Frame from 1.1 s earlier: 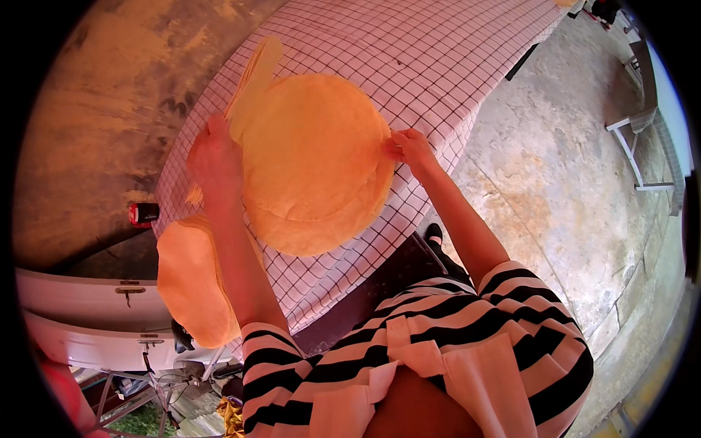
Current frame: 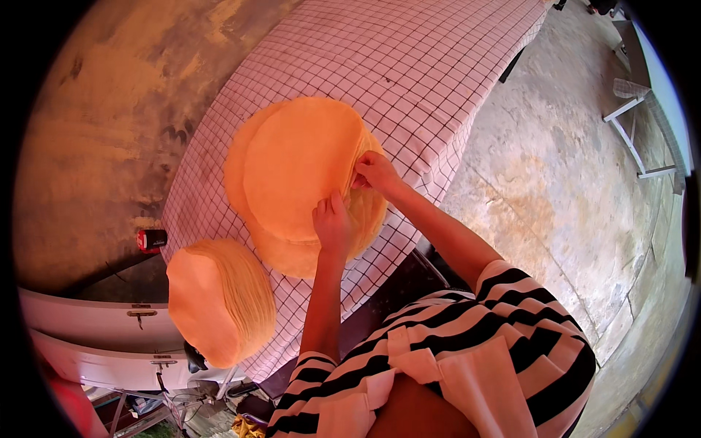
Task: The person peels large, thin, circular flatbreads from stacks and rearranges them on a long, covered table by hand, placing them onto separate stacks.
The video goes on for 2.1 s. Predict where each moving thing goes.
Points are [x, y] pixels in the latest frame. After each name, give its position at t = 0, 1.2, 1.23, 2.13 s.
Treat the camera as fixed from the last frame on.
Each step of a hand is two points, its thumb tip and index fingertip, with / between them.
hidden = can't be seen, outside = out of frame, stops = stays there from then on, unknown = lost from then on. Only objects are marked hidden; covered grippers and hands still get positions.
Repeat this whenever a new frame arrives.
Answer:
bunch of thin round flatbreads: [300, 166] [303, 153] [297, 154] [283, 158]
left hand: [343, 203]/[336, 190] [331, 189]/[329, 185] [332, 189]/[331, 185] [316, 177]/[310, 174]

